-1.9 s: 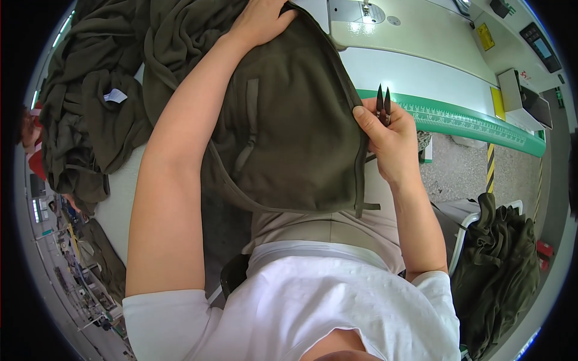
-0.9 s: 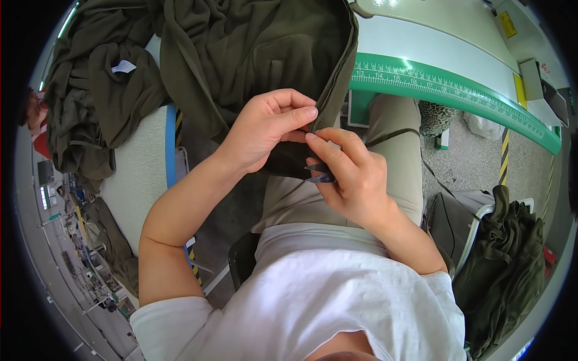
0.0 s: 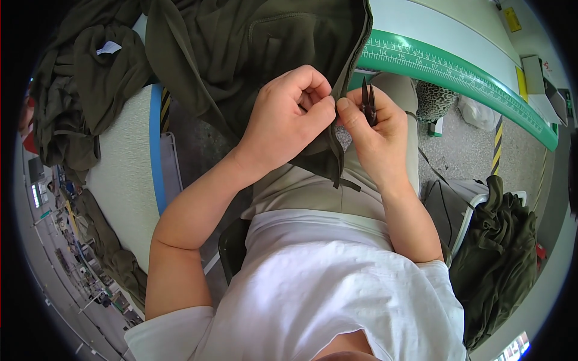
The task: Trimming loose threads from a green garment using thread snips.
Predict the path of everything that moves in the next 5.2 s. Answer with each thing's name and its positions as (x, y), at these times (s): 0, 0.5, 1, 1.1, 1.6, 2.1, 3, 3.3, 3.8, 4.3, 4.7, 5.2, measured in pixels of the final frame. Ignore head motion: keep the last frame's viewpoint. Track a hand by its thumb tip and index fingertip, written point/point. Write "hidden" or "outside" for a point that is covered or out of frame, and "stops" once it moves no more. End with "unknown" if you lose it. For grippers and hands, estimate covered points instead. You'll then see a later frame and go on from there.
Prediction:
olive green fleece garment: (257, 50) (258, 53) (258, 55) (257, 55) (258, 59) (257, 59) (258, 61) (259, 62) (262, 63) (261, 65) stops
black thread snips: (368, 106) (370, 111) (358, 150) (358, 149) (358, 149) (358, 148) (358, 145) (368, 118) (374, 115) (368, 122) (381, 132) (366, 163)
left hand: (330, 104)/(324, 104) (328, 103)/(326, 105) (333, 106)/(329, 108) (333, 107)/(330, 109) (336, 111)/(332, 112) (335, 112)/(333, 114) (336, 112)/(332, 113) (336, 116)/(335, 116) (335, 114)/(335, 114) (332, 116)/(334, 114) (331, 113)/(331, 112) (330, 114)/(330, 111)
right hand: (341, 106)/(344, 111) (342, 114)/(347, 113) (368, 130)/(342, 140) stops

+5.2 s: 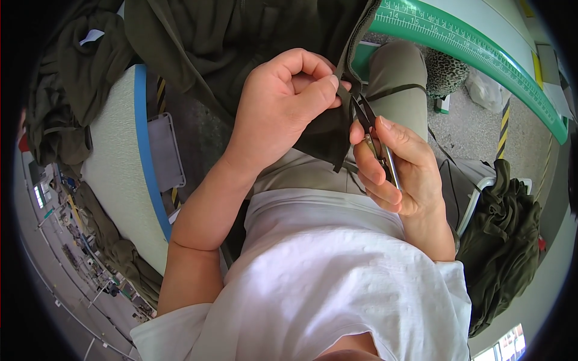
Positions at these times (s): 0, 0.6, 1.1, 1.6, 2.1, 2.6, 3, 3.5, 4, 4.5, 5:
olive green fleece garment: (250, 32) (250, 34) (249, 36) (249, 38) (255, 33) (259, 36) stops
black thread snips: (376, 140) (373, 138) (382, 96) (378, 81) (399, 104) (403, 108) (400, 107) (402, 104) (397, 104) (405, 89) (407, 89)
left hand: (334, 82)/(334, 79) (335, 88)/(333, 86) (333, 89)/(331, 85) (328, 79)/(328, 78) (344, 75)/(343, 74) (361, 108)/(352, 97) (359, 109)/(349, 105) (357, 107)/(349, 110) (355, 107)/(350, 108) (359, 99)/(353, 105) (357, 100)/(351, 106)
right hand: (389, 117)/(357, 135) (383, 117)/(360, 133) (358, 93)/(365, 99) (354, 84)/(359, 87) (361, 104)/(371, 90) (372, 108)/(378, 107) (374, 106)/(381, 103) (372, 112)/(380, 109) (371, 109)/(380, 106) (379, 96)/(381, 93) (381, 98)/(383, 95)

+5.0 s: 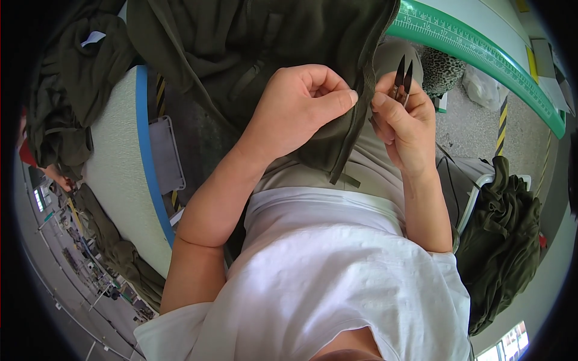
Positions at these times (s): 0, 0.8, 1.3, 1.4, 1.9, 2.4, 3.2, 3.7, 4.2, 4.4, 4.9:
black thread snips: (401, 86) (375, 98) (377, 93) (379, 93) (378, 93) (380, 121) (375, 140) (374, 139) (374, 139) (374, 139) (390, 106)
left hand: (352, 97)/(346, 103) (336, 106)/(330, 109) stops
right hand: (376, 95)/(378, 92) (342, 111)/(351, 110) (348, 106)/(351, 108) (349, 105)/(353, 107) (347, 107)/(351, 107) (393, 95)/(353, 107) (377, 110)/(345, 130) (373, 110)/(344, 128) unknown

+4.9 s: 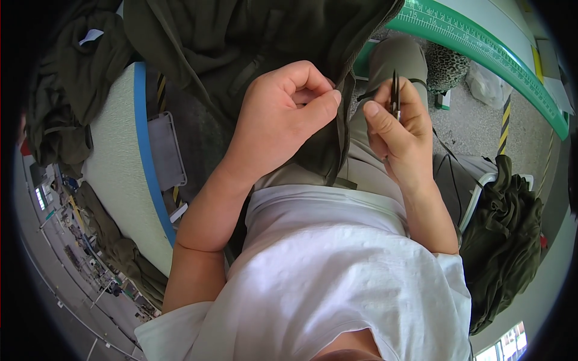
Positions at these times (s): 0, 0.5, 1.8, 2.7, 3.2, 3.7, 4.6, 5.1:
olive green fleece garment: (256, 37) (257, 24) (253, 23) (252, 27) (252, 28) (251, 29) (250, 30) (253, 33)
black thread snips: (396, 104) (364, 97) (356, 82) (359, 83) (359, 82) (362, 81) (372, 94) (368, 94)
left hand: (336, 96)/(329, 102) (321, 86)/(311, 73) (322, 85)/(297, 70) unknown
right hand: (366, 105)/(377, 106) (322, 105)/(347, 95) (337, 91)/(338, 93) (338, 93)/(338, 95) (340, 91)/(340, 93) (342, 89)/(342, 95) (355, 101)/(355, 101) (358, 100)/(361, 99)

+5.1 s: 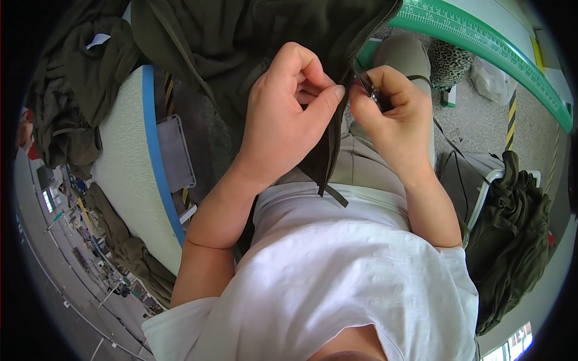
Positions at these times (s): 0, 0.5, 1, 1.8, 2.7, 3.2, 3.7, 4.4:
olive green fleece garment: (256, 35) (255, 37) (251, 36) (249, 41) (255, 45) (254, 45) (252, 45) (281, 21)
black thread snips: (369, 90) (377, 101) (406, 103) (394, 98) (380, 77) (382, 78) (380, 83) hidden
left hand: (338, 89)/(316, 78) (340, 85)/(317, 74) (334, 78)/(311, 70) (331, 71)/(311, 64) (340, 90)/(325, 79) (338, 92)/(323, 80) (334, 95)/(312, 76) outside
right hand: (360, 96)/(362, 95) (357, 117)/(358, 116) (371, 100)/(375, 85) (354, 129)/(353, 123) (354, 89)/(356, 92) (359, 90)/(361, 92) (362, 92)/(366, 95) unknown

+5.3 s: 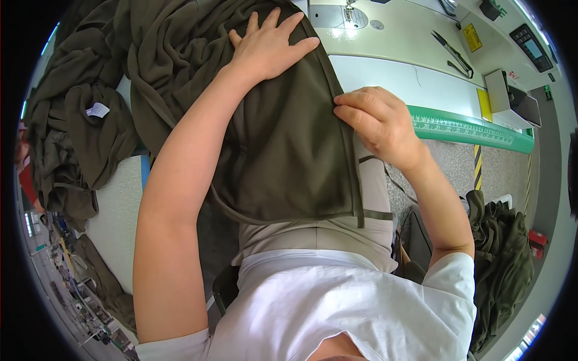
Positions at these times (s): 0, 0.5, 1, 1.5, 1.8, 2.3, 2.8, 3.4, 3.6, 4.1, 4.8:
olive green fleece garment: (266, 113) (286, 67) (287, 52) (286, 49) (278, 51) (275, 50) stops
left hand: (316, 47)/(294, 13) (335, 12)/outside (330, 1)/outside outside outside (338, 58)/(344, 36) (333, 62)/(346, 37) (336, 60)/(345, 30) (334, 58)/(343, 28) (334, 59)/(343, 33) (335, 58)/(345, 34)
right hand: (357, 123)/(343, 109) (370, 75)/(359, 63) (366, 56)/(358, 44) (366, 51)/(357, 40) (367, 53)/(357, 39) (375, 65)/(362, 48) (373, 67)/(363, 54) (370, 66)/(361, 56) (369, 64)/(360, 54) (370, 62)/(362, 50) (370, 64)/(365, 54)

